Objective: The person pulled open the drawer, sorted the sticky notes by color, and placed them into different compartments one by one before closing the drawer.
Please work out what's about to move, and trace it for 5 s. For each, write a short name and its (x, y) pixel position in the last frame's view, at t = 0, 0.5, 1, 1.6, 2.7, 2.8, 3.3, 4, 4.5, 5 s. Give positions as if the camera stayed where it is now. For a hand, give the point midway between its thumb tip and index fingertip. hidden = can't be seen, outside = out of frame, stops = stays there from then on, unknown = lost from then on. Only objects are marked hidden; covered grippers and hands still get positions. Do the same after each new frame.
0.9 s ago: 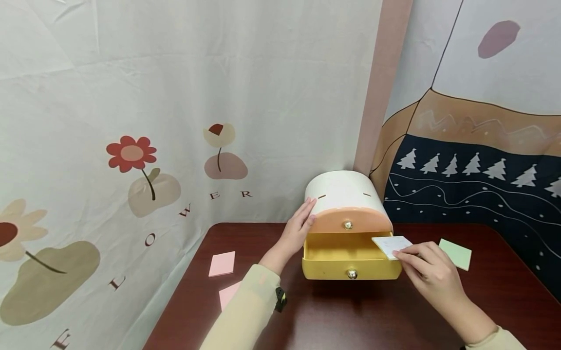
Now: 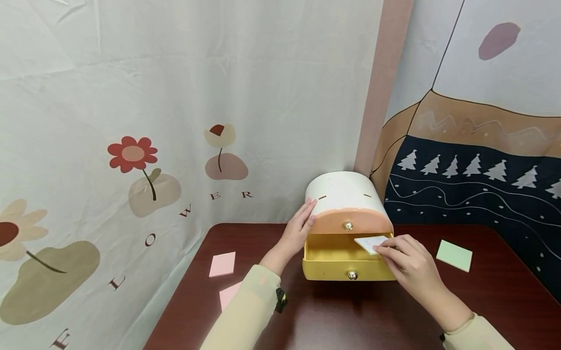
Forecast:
right hand: (370, 253) (362, 246) (362, 245) (362, 245) (362, 248) (362, 248) (362, 250) (360, 250) (361, 247) (364, 244)

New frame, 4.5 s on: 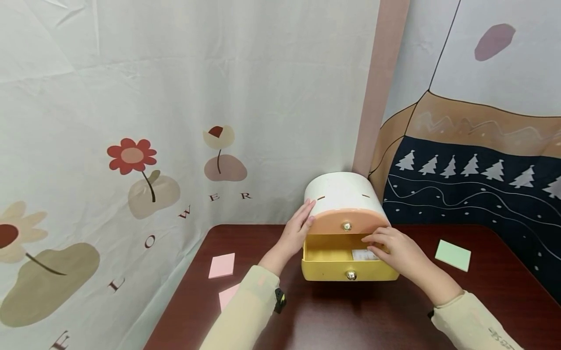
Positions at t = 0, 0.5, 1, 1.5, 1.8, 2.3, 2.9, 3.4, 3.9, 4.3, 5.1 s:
right hand: (359, 247) (363, 244) (396, 229) (430, 229) (439, 239) (443, 251) (443, 255) (447, 254) (448, 256) (449, 262) (452, 270)

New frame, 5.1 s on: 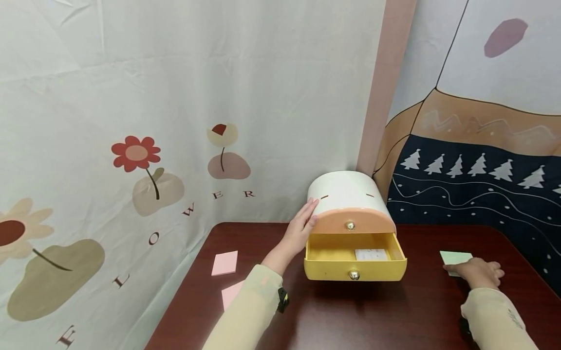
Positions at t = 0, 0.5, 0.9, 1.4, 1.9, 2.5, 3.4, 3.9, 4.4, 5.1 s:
green sticky note pad: (456, 259) (454, 255) (449, 253) (439, 253) (436, 255) (434, 257) (437, 255) (435, 250) (430, 243) (420, 237)
right hand: (457, 272) (455, 262) (453, 253) (443, 250) (437, 252) (432, 261) (435, 260) (436, 257) (433, 251) (423, 246)

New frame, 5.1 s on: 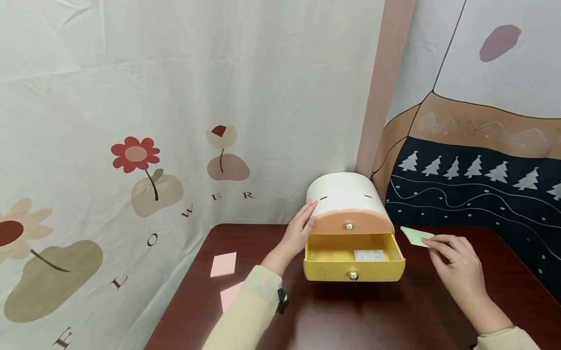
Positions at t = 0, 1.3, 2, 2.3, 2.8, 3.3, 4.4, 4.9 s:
green sticky note pad: (418, 237) (383, 246) (369, 247) (363, 247) (353, 245) (343, 245) stops
right hand: (421, 247) (387, 257) (371, 255) (364, 253) (351, 249) (343, 248) (341, 243) (340, 245)

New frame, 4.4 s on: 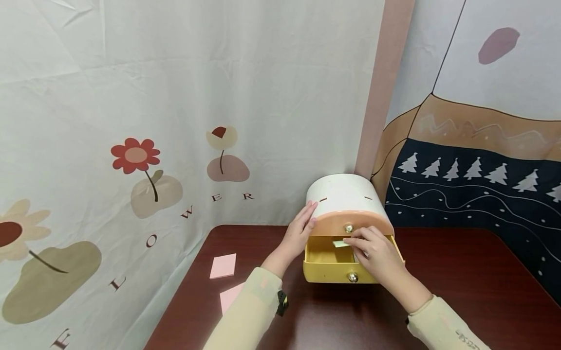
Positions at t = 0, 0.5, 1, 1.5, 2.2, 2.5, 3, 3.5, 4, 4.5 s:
right hand: (341, 245) (340, 246) (339, 247) (338, 247) (341, 249) (346, 250) (350, 269) (356, 277) (352, 282) (343, 281)

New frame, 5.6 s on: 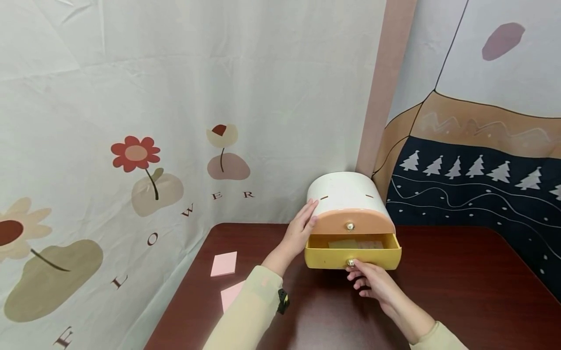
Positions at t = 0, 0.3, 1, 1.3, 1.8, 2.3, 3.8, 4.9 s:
right hand: (341, 265) (341, 261) (339, 254) (339, 252) (339, 251) (342, 259) (355, 190) (352, 195)

